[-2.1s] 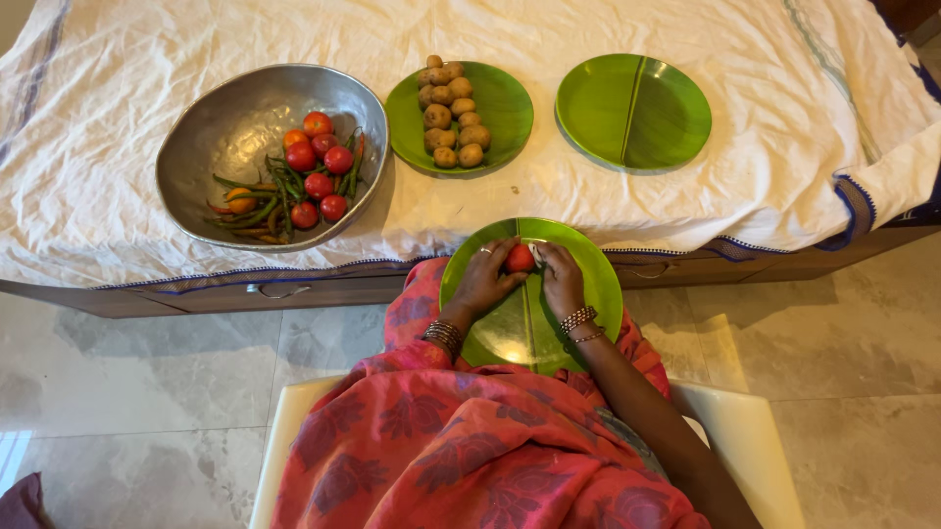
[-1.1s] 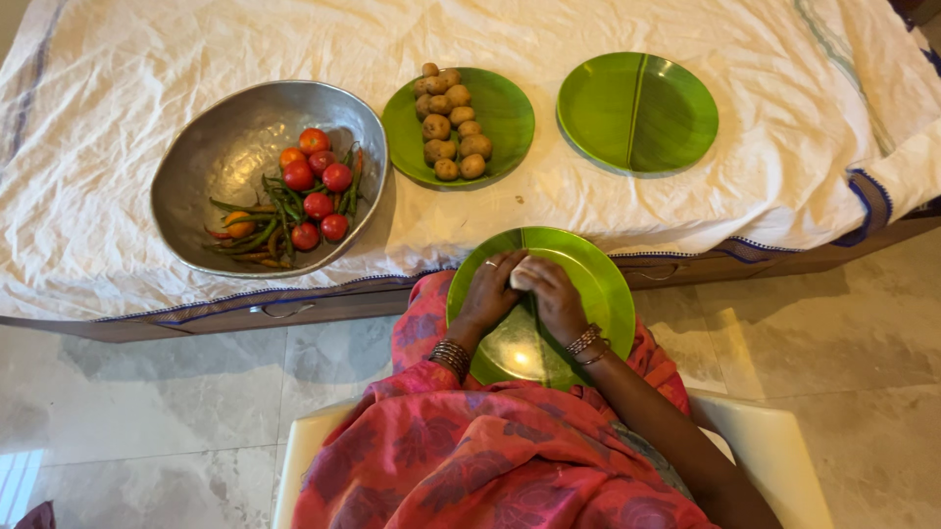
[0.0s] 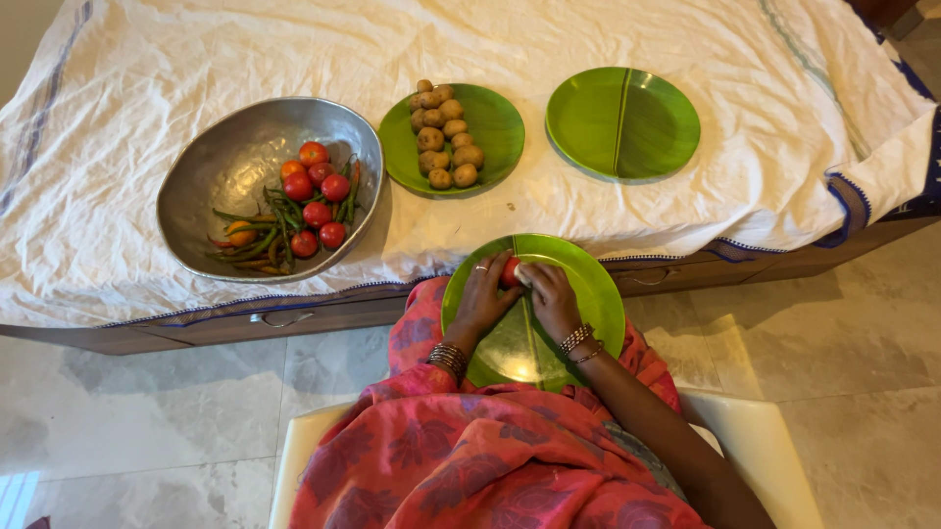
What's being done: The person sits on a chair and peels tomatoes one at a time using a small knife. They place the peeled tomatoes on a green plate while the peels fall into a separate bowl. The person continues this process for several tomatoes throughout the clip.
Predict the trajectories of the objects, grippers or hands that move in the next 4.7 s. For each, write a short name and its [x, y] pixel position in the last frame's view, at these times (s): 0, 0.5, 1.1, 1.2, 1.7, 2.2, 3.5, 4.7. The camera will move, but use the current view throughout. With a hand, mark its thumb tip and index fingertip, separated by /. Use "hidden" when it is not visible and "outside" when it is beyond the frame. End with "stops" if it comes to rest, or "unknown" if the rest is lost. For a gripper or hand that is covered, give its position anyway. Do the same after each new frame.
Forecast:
white tissue: [523, 275] [525, 272] [527, 276] [532, 269] [506, 283] [512, 271] [508, 287] [535, 266]
right hand: [534, 288]/[523, 268] [538, 284]/[524, 259] [535, 279]/[521, 264] [546, 282]/[533, 259] [521, 292]/[505, 281] [529, 280]/[515, 267] [521, 294]/[507, 286] [548, 279]/[534, 256]

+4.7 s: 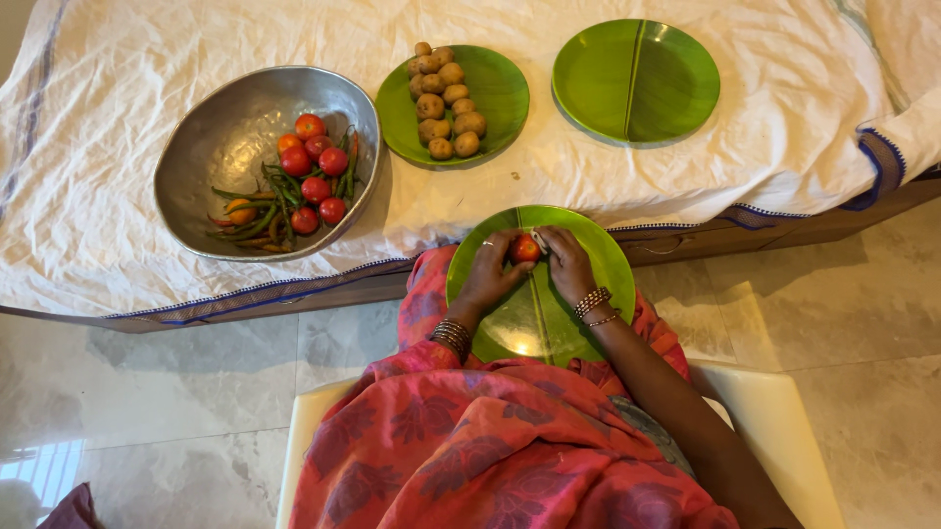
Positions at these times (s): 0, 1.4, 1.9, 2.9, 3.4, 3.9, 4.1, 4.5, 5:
red tomato: [525, 248] [526, 253] [514, 256] [520, 251] [504, 234] [507, 242] [506, 246] [504, 250] [510, 242]
white tissue: [540, 241] [536, 242] [511, 260] [531, 244] [520, 240] [525, 241] [527, 240] [497, 261] [519, 239]
left hand: [530, 268]/[519, 234] [530, 272]/[524, 230] [516, 261]/[517, 229] [529, 270]/[518, 230] [515, 251]/[496, 214] [516, 261]/[501, 221] [515, 262]/[502, 227] [514, 257]/[507, 222] [519, 263]/[502, 217]
right hand: [553, 254]/[538, 230] [551, 254]/[535, 231] [517, 278]/[502, 267] [545, 257]/[526, 230] [538, 254]/[520, 231] [543, 252]/[524, 231] [544, 254]/[526, 229] [512, 267]/[496, 260] [538, 249]/[519, 232]

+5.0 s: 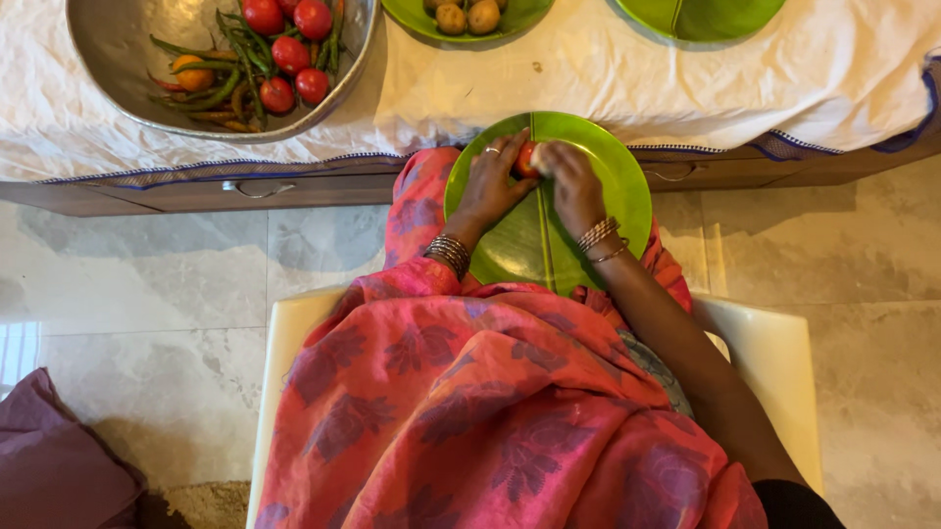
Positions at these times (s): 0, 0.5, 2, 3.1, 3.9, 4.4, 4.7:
red tomato: [528, 159] [530, 152] [493, 144] [522, 121] [523, 136] stops
white tissue: [541, 157] [544, 152] [550, 126] [546, 119] [523, 141] [547, 126] [538, 130]
left hand: [534, 185]/[524, 128] [536, 179]/[525, 128] [514, 166]/[471, 126] [526, 144]/[511, 99] [528, 160]/[524, 107] stops
right hand: [560, 171]/[543, 148] [561, 170]/[544, 140] [562, 139]/[555, 107] [559, 135]/[549, 103] [532, 150]/[522, 131] [563, 143]/[553, 108] [551, 144]/[541, 118]

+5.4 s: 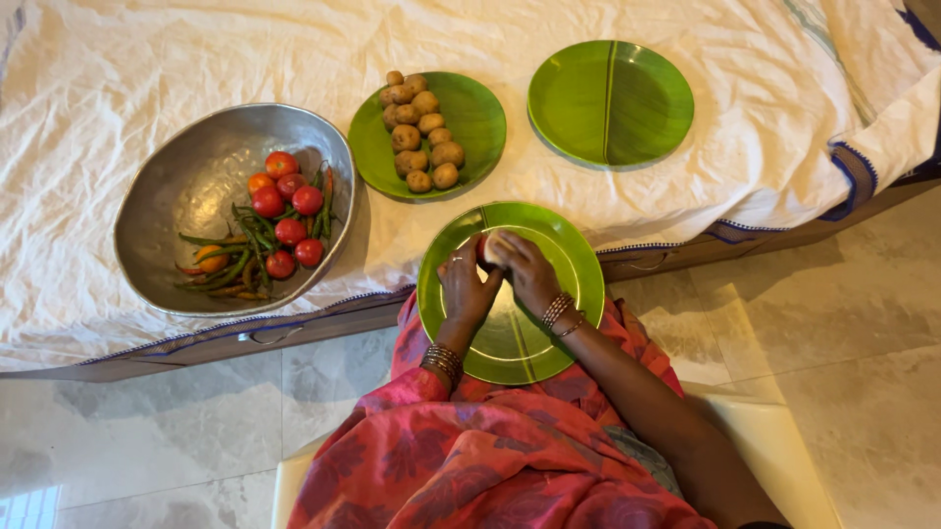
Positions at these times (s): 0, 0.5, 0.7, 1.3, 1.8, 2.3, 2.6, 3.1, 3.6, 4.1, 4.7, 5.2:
white tissue: [497, 247] [487, 266] [500, 253] [496, 258] [490, 265] [511, 252] [491, 262] [495, 260] [510, 249] [498, 252] [493, 255] [513, 248]
right hand: [509, 261]/[492, 241] [495, 286]/[478, 274] [515, 262]/[498, 243] [505, 268]/[490, 260] [497, 282]/[484, 271] [526, 264]/[510, 239] [500, 276]/[486, 268] [503, 271]/[491, 264] [529, 265]/[510, 239] [510, 263]/[493, 251] [499, 276]/[484, 261] [528, 262]/[512, 235]

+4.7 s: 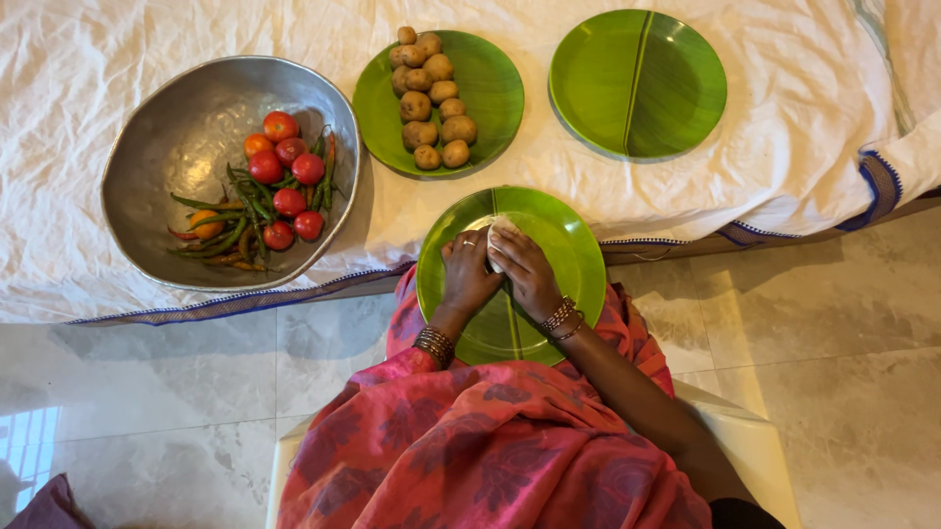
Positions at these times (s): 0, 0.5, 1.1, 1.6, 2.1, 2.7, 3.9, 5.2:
white tissue: [500, 242] [521, 234] [514, 239] [496, 242] [508, 238] [513, 244] [489, 252] [513, 251]
right hand: [504, 264]/[490, 249] [535, 250]/[521, 221] [530, 250]/[514, 223] [503, 260]/[487, 249] [523, 250]/[508, 224] [528, 257]/[514, 229] [499, 270]/[485, 257] [524, 262]/[510, 241]

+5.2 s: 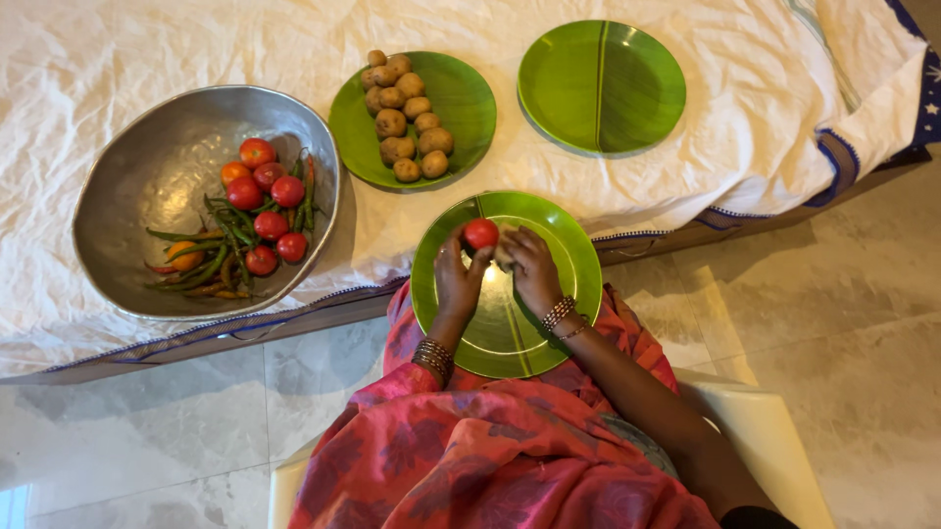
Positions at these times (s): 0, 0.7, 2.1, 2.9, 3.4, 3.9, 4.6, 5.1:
red tomato: [479, 234] [469, 228] [587, 50] stops
white tissue: [506, 247] hidden [517, 244] [517, 244] [517, 244] [480, 250] [459, 245] [450, 241]
green leaf-pattern plate: [601, 87] [601, 87] [595, 98] [577, 124] [576, 107] stops
left hand: [491, 248]/[466, 226] [474, 246]/[454, 216] [500, 269]/[492, 234] [502, 269]/[492, 235] [502, 261]/[486, 224] [475, 248]/[452, 212] [363, 189]/[348, 170] [228, 127]/[201, 131]
right hand: [517, 257]/[502, 239] [458, 241]/[466, 202] [640, 45]/[645, 28] [637, 81]/[643, 71] [601, 105]/[595, 77] [503, 294]/[483, 271] [468, 243]/[460, 238] [469, 254]/[445, 236]

